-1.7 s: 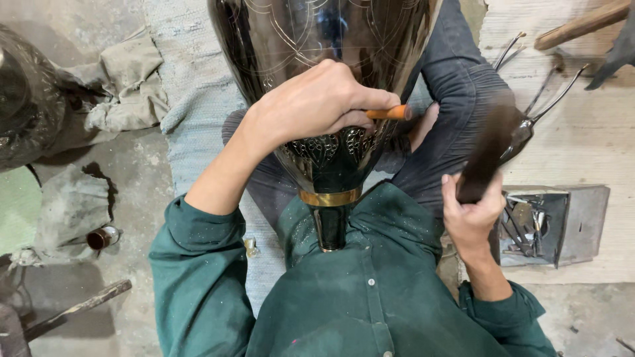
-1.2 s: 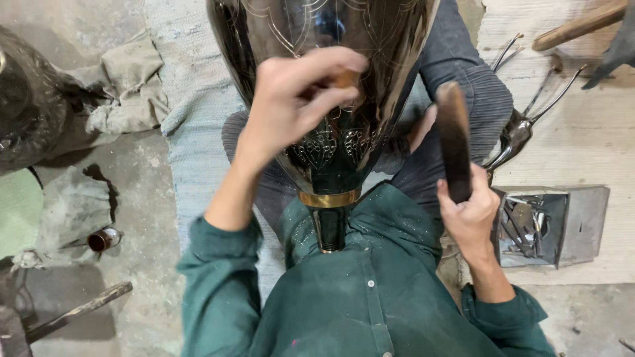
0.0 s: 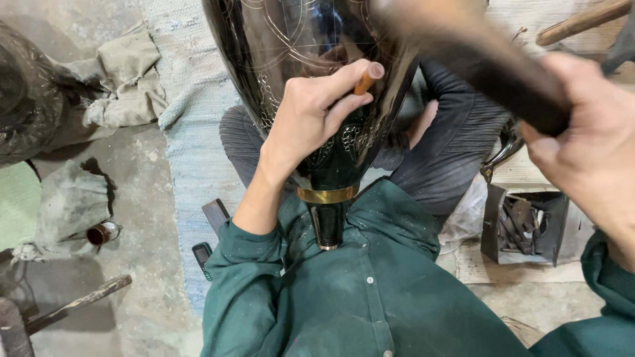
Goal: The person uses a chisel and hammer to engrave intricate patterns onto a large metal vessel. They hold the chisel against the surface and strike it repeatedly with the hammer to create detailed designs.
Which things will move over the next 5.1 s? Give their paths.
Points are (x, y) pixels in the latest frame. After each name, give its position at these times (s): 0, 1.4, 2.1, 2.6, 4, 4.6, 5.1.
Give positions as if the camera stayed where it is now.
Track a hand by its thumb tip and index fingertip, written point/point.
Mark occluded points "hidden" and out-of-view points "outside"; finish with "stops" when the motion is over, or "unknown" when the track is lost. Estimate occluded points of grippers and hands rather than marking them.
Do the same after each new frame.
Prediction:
orange-handled chisel: (364, 83) (343, 91) (327, 116) (317, 130) (376, 96) (354, 94) (348, 96)
flat wooden mallet stick: (491, 69) (447, 75) (406, 120) (379, 146) (485, 104) (512, 89) (462, 76)
left hand: (370, 98)/(369, 71) (356, 96)/(342, 88) (338, 115)/(330, 108) (345, 117)/(340, 111) (370, 112)/(390, 80) (362, 107)/(364, 78) (356, 108)/(352, 86)
right hand: (536, 127)/(527, 86) (538, 92)/(524, 52) (499, 90)/(455, 68) (487, 101)/(444, 86) (497, 140)/(513, 124) (498, 130)/(527, 111) (510, 107)/(512, 78)

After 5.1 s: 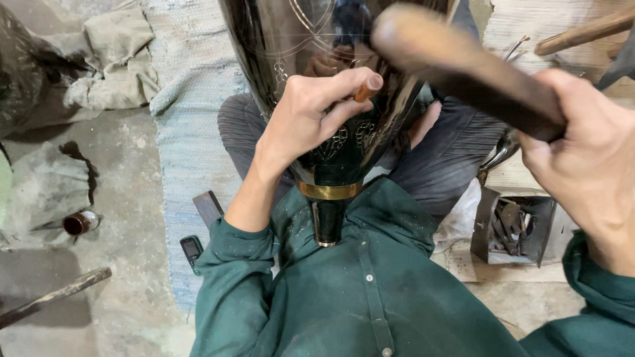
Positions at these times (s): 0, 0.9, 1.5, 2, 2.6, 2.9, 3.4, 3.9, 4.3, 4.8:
orange-handled chisel: (364, 91) hidden hidden (339, 89) (381, 94) (390, 100) (389, 98) (390, 103) (273, 63) (239, 93)
flat wooden mallet stick: (478, 77) (418, 78) (426, 83) (460, 68) (495, 94) (473, 118) (475, 111) (461, 119) (487, 123) (478, 125)
left hand: (370, 104)/(370, 81) (351, 104)/(340, 102) (354, 106)/(333, 113) (354, 97)/(339, 68) (378, 111)/(396, 78) (383, 116)/(408, 83) (388, 115)/(409, 78) (386, 117)/(407, 86) (298, 63)/(284, 44) (263, 100)/(240, 82)
right hand: (524, 111)/(531, 82) (514, 102)/(497, 59) (525, 128)/(509, 80) (530, 112)/(530, 69) (520, 143)/(532, 106) (491, 156)/(511, 123) (492, 155)/(511, 126) (485, 159)/(500, 132) (465, 167)/(485, 146) (447, 170)/(467, 151)

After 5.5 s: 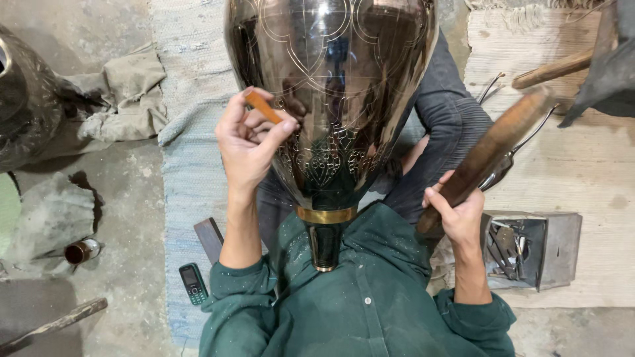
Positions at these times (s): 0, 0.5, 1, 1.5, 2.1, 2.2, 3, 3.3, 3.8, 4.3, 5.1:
orange-handled chisel: (266, 109) (352, 69) (354, 62) (366, 64) (366, 67) (367, 68) (371, 74) (370, 74) (372, 77) (372, 83) (315, 57)
flat wooden mallet stick: (482, 159) (440, 125) (461, 89) (517, 48) (530, 55) (472, 62) (569, 62) (577, 62) (561, 70) (520, 81) (518, 96)
left hand: (288, 120)/(271, 96) (365, 82)/(358, 45) (366, 80)/(357, 29) (373, 82)/(371, 32) (372, 84)/(372, 41) (373, 86)/(369, 42) (375, 93)/(377, 45) (373, 95)/(376, 50) (372, 99)/(374, 53) (374, 103)/(378, 57) (336, 67)/(325, 32)
right hand: (430, 193)/(440, 182) (439, 164)/(458, 143) (488, 129)/(491, 104) (547, 78)/(529, 50) (530, 85)/(539, 54) (536, 89)/(537, 59) (523, 93)/(530, 57) (529, 89)/(555, 42) (527, 94)/(540, 90) (513, 112)/(529, 86) (479, 148)/(507, 122)

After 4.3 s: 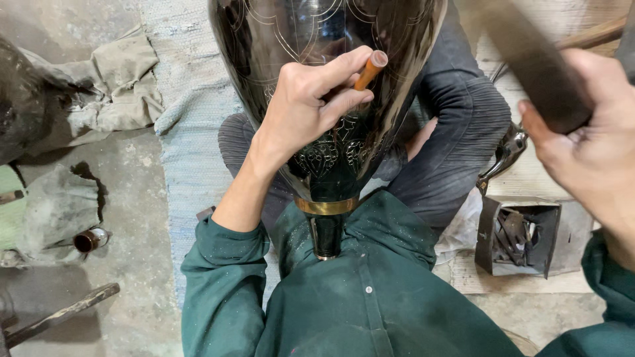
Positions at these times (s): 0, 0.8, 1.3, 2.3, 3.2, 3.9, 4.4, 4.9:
orange-handled chisel: (368, 74) (305, 49) (360, 59) (403, 99) (413, 98) (397, 70) (343, 78) (362, 55)
flat wooden mallet stick: (531, 67) (528, 83) (466, 82) (481, 155) (492, 162) (534, 90) (440, 56) (462, 56)
left hand: (371, 96)/(374, 47) (329, 59)/(314, 20) (371, 79)/(365, 32) (385, 114)/(424, 85) (389, 101)/(434, 87) (387, 90)/(404, 47) (355, 83)/(339, 65) (372, 74)/(366, 28)
right hand: (522, 102)/(541, 73) (485, 140)/(515, 111) (503, 128)/(505, 99) (462, 171)/(486, 162) (445, 168)/(475, 151) (514, 134)/(530, 101) (535, 62)/(517, 17) (517, 105)/(514, 51)

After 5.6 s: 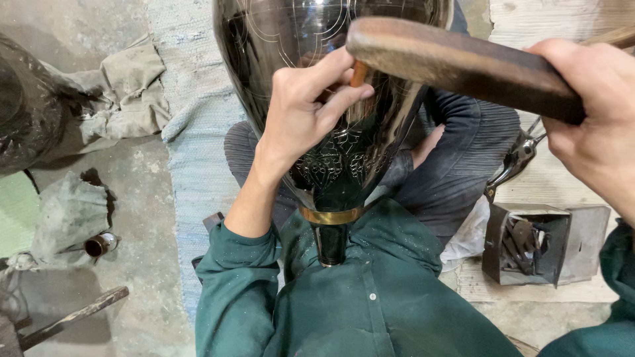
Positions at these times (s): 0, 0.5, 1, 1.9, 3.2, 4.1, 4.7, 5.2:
orange-handled chisel: (359, 73) (364, 77) (376, 85) (400, 115) (396, 101) (337, 82) (362, 76) (371, 86)
flat wooden mallet stick: (471, 69) (466, 85) (521, 86) (451, 155) (488, 127) (451, 66) (482, 65) (463, 100)
left hand: (366, 85)/(361, 44) (370, 98)/(372, 57) (375, 106)/(388, 65) (383, 127)/(416, 102) (383, 115)/(414, 86) (358, 93)/(344, 56) (367, 95)/(368, 52) (373, 106)/(385, 66)
right hand: (555, 98)/(537, 63) (506, 134)/(506, 85) (519, 128)/(539, 82) (452, 177)/(477, 154) (476, 152)/(507, 124) (516, 110)/(500, 50) (516, 109)/(532, 42) (491, 148)/(492, 102)

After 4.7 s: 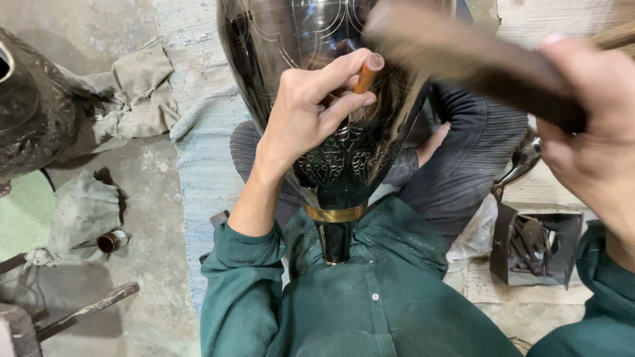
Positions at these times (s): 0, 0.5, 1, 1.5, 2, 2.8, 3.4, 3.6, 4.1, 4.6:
orange-handled chisel: (366, 77) (375, 87) (396, 106) (376, 93) (390, 96) (394, 116) (343, 75) (348, 72) (347, 71) hidden
flat wooden mallet stick: (486, 67) (468, 102) (482, 130) (472, 105) (527, 110) (479, 148) (460, 106) (468, 82) (520, 38) (400, 80)
left hand: (370, 96)/(372, 54) (376, 107)/(389, 67) (381, 119)/(411, 92) (378, 113)/(388, 73) (382, 114)/(404, 77) (380, 127)/(409, 98) (358, 84)/(345, 54) (360, 87)/(352, 45) (357, 83)/(347, 46) (337, 97)/(326, 97)
right hand: (520, 111)/(537, 44) (496, 149)/(497, 104) (485, 156)/(507, 124) (511, 141)/(525, 96) (494, 152)/(528, 110) (487, 170)/(514, 145) (459, 153)/(485, 109) (481, 131)/(500, 81) (546, 77)/(538, 16) (504, 78)/(456, 38)

